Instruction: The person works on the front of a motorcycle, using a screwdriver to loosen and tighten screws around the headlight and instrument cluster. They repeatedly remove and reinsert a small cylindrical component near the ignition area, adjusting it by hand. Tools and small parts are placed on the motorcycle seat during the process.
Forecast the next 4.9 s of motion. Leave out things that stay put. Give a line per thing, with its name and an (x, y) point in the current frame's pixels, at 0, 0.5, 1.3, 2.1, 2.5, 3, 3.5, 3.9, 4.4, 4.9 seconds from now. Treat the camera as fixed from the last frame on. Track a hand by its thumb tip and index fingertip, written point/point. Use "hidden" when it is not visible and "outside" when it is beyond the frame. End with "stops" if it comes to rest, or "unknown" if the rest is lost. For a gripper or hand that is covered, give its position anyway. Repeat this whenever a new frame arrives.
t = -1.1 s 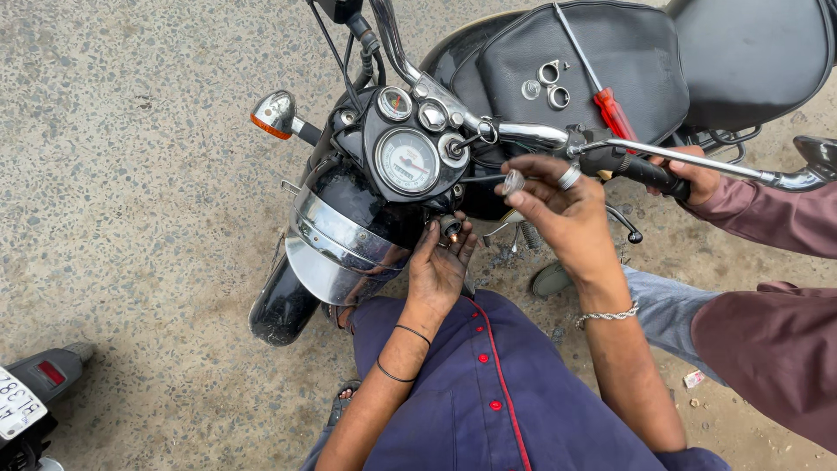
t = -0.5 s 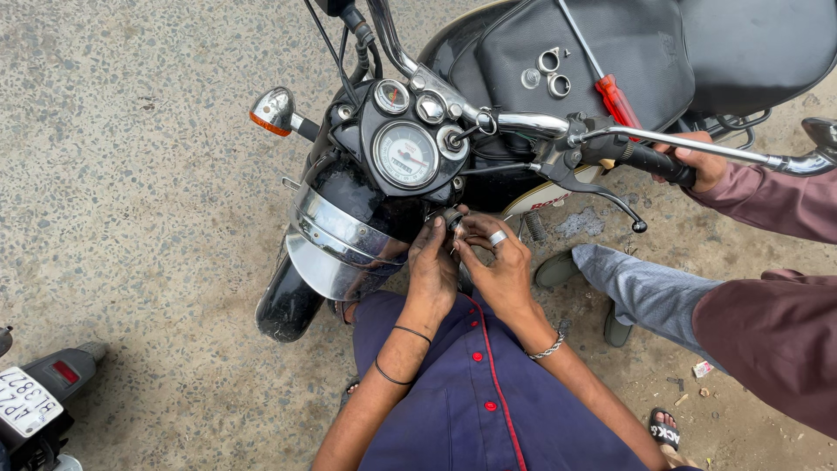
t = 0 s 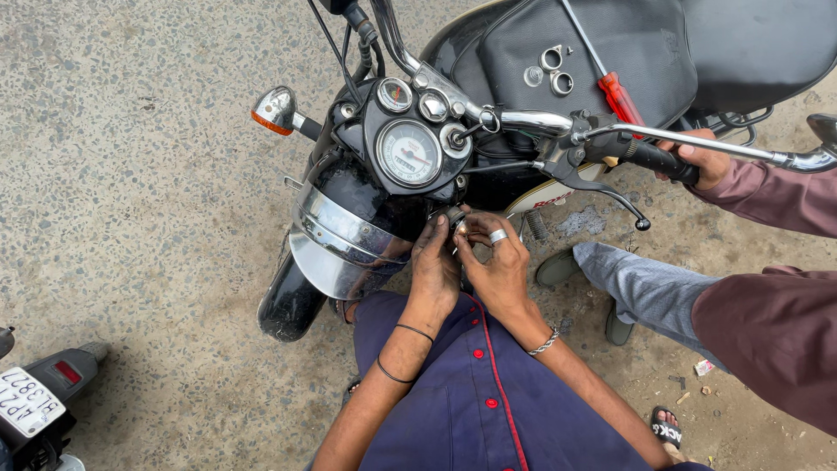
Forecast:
small clear round lamp lens: (460, 228) (463, 225) (463, 222) (457, 226) (452, 226) (448, 223) (439, 222) (448, 225) stops
left hand: (442, 217)/(457, 209) (444, 218)/(454, 212) (449, 221)/(454, 209) (442, 220)/(441, 209) (444, 227)/(442, 207) (454, 234)/(442, 207) (446, 232)/(434, 206) (450, 236)/(439, 207) (452, 233)/(443, 211) (450, 234)/(445, 213)

